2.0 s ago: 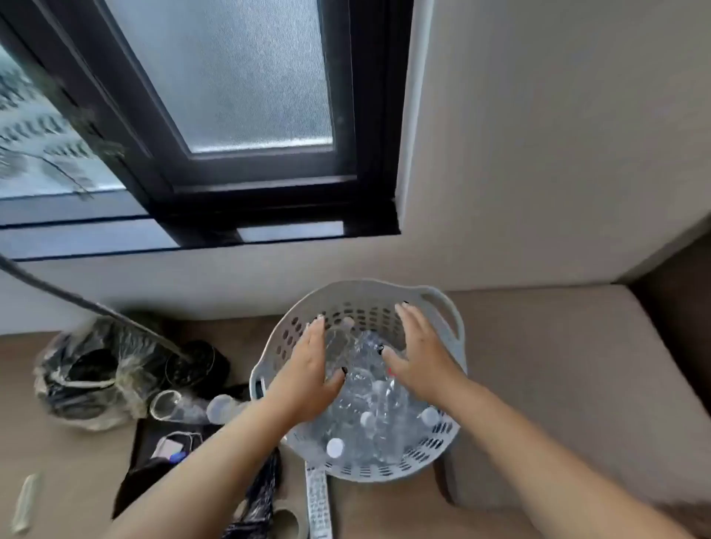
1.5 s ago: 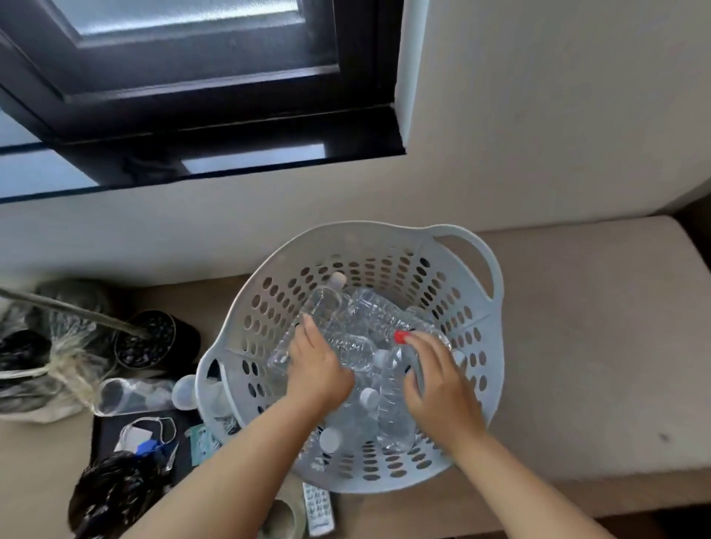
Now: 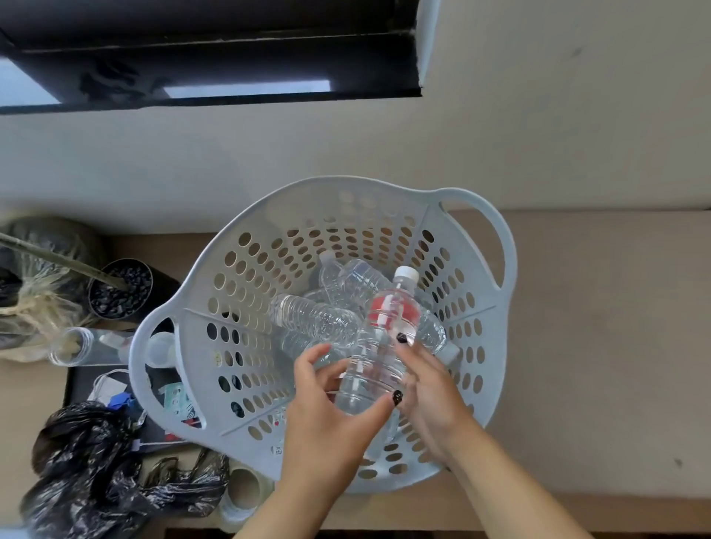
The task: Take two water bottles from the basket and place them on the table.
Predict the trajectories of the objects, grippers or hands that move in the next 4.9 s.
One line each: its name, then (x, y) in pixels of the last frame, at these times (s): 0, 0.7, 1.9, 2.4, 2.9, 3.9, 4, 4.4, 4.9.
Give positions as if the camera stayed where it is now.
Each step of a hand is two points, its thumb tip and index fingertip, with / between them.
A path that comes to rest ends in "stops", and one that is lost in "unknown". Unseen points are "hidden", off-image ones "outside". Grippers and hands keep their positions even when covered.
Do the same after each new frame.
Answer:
clear water bottle with white cap: (378, 342) (427, 374) hidden hidden hidden hidden hidden hidden hidden
ribbed water bottle with translucent cap: (315, 318) (324, 318) (216, 402) hidden hidden hidden hidden hidden hidden
left hand: (396, 399)/(339, 344) (319, 340)/(335, 299) (352, 477)/(289, 337) unknown
right hand: (392, 344)/(376, 331) (415, 352)/(406, 336) unknown

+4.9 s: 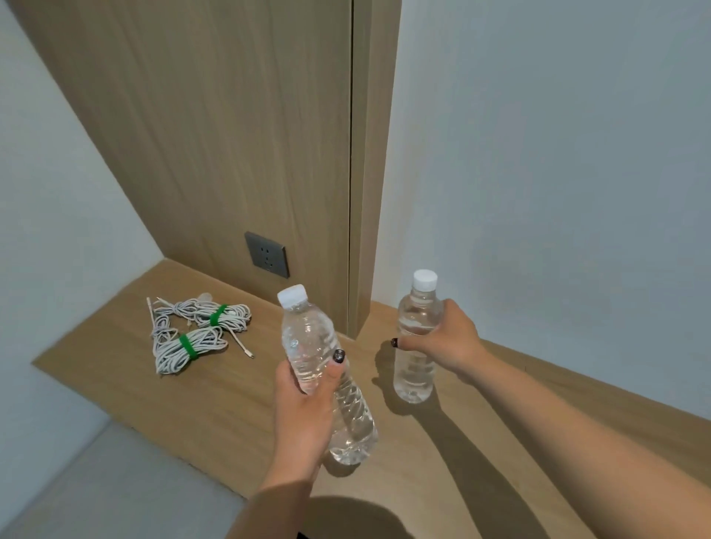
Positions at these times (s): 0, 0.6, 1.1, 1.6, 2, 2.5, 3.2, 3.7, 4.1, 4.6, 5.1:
clear water bottle with white cap: (418, 339) (394, 292) (387, 287) (390, 283) (389, 270) (389, 270) (394, 285) (397, 287) (398, 286) (394, 291) (388, 294)
ribbed water bottle with translucent cap: (327, 376) (317, 339) (327, 335) (328, 327) (360, 317) (424, 325) (429, 312) (422, 309) (415, 301) stops
left hand: (342, 358)/(323, 351) (336, 333)/(312, 316) (344, 321)/(316, 308) (348, 314)/(317, 298) (382, 317)/(351, 290) (451, 334)/(422, 298) (401, 272)/(419, 235) (387, 267)/(404, 250) (389, 266)/(404, 250) (392, 267)/(403, 249) (426, 256)/(425, 206)
right hand: (394, 337)/(421, 313) (385, 296)/(402, 279) (376, 300)/(389, 302) (377, 296)/(387, 301) (404, 257)/(406, 263) (432, 269)/(438, 262) (436, 283)/(435, 283) (419, 278)/(430, 286) (413, 272)/(431, 284) (411, 266)/(432, 278) (451, 259)/(463, 221)

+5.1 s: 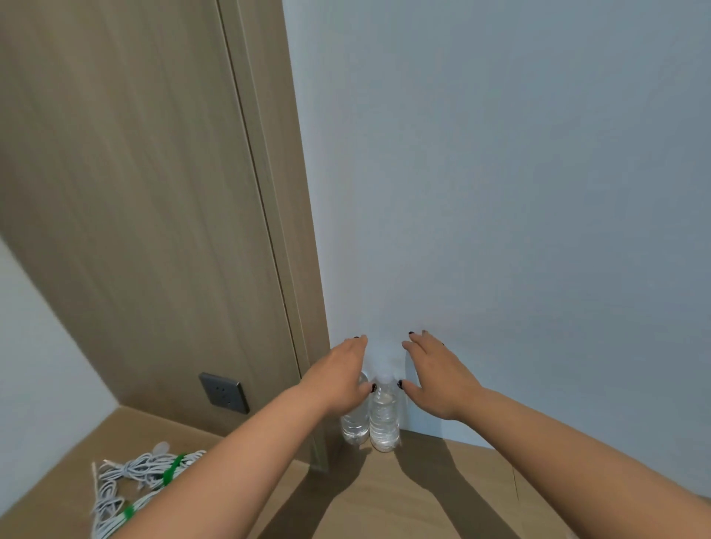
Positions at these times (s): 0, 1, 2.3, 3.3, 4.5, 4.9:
left hand: (374, 377)/(366, 327) outside/(281, 437) unknown
right hand: (398, 375)/(405, 334) (380, 538)/(394, 425) unknown

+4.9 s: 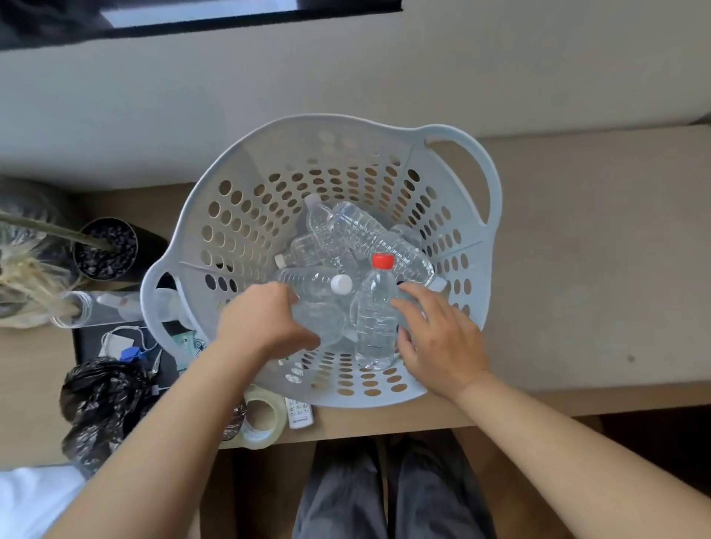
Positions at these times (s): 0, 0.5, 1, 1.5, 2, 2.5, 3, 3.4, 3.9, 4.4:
wide clear water bottle with white cap: (313, 325) (324, 332) (376, 321) (411, 260) (407, 250) (395, 262) (513, 285) outside hidden hidden
clear water bottle with white cap: (311, 281) hidden hidden hidden (313, 296) (330, 296) (369, 342) (562, 406) outside hidden
left hand: (311, 343)/(301, 310) (290, 352)/(332, 294) (361, 353)/(386, 269) (301, 314)/(337, 271) (310, 317)/(321, 282) (350, 310)/(309, 285) (436, 346)/(330, 322) unknown
right hand: (408, 330)/(401, 301) (374, 348)/(396, 286) (375, 347)/(404, 295) (401, 299)/(453, 266) (396, 294)/(448, 263) (389, 300)/(437, 260) (492, 324)/(501, 275) outside unknown

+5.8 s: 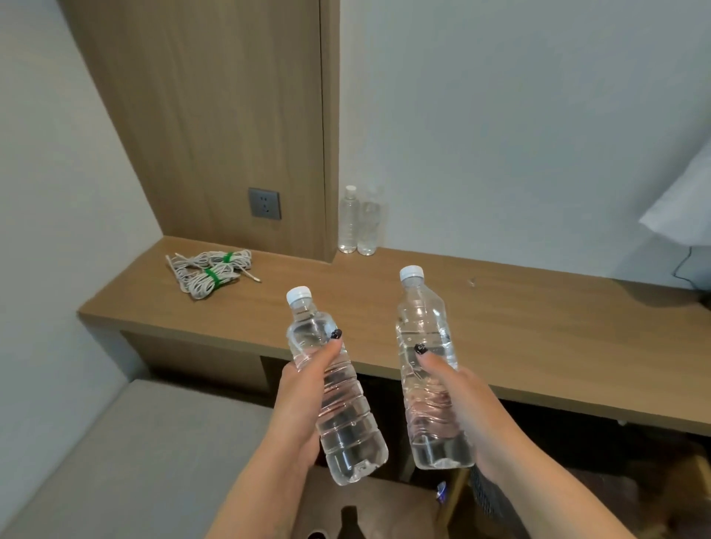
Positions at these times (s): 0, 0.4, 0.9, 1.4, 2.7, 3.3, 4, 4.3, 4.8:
wide clear water bottle with white cap: (430, 370) (411, 290) (429, 257) (419, 233) (390, 228) stops
clear water bottle with white cap: (334, 389) (334, 306) (353, 282) (363, 265) (341, 254) (340, 240) (407, 236) (419, 228) (408, 230)
left hand: (344, 337)/(341, 348) (347, 262)/(339, 267) (375, 240)/(359, 250) (383, 226)/(373, 228) (360, 216)/(347, 223) (359, 210)/(342, 205) (427, 222)/(413, 205) (405, 215)/(394, 181) (386, 231)/(389, 194)
right hand: (413, 352)/(405, 372) (396, 270)/(400, 290) (413, 257)/(426, 253) (407, 240)/(417, 231) (387, 237)/(397, 232) (395, 231)/(399, 232) (419, 186)/(415, 181) (418, 198)/(417, 190) (411, 209)/(410, 197)

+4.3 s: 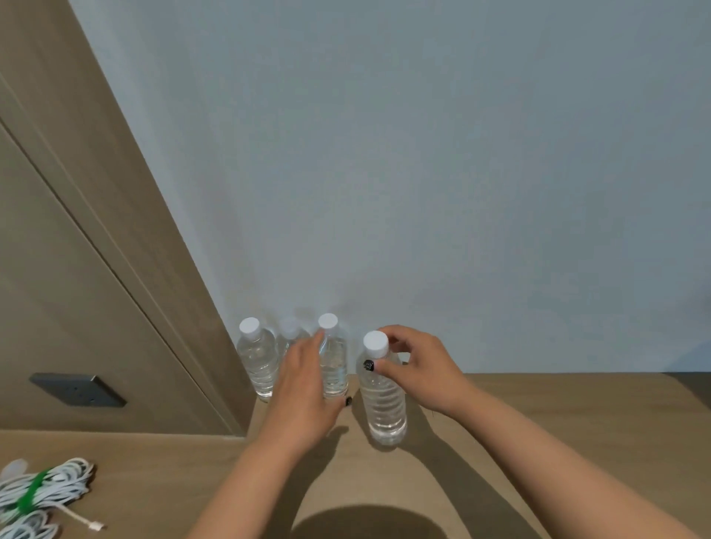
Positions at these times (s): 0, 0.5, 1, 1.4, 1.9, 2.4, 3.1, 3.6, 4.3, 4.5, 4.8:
clear water bottle with white cap: (382, 389) (365, 367) (365, 360) (366, 360) (364, 361) (369, 369) (369, 369) (369, 369) (369, 369) (369, 369) hidden
left hand: (352, 392)/(322, 323) (326, 386)/(321, 322) (325, 384)/(319, 321) (330, 387)/(319, 321) (323, 359)/(314, 305) (332, 346)/(279, 270) outside/(213, 397) unknown
right hand: (372, 363)/(367, 342) (363, 352)/(359, 330) (360, 355)/(375, 362) (358, 352)/(371, 360) (363, 348)/(386, 307) (401, 328)/(415, 249) (463, 458)/(494, 306) unknown

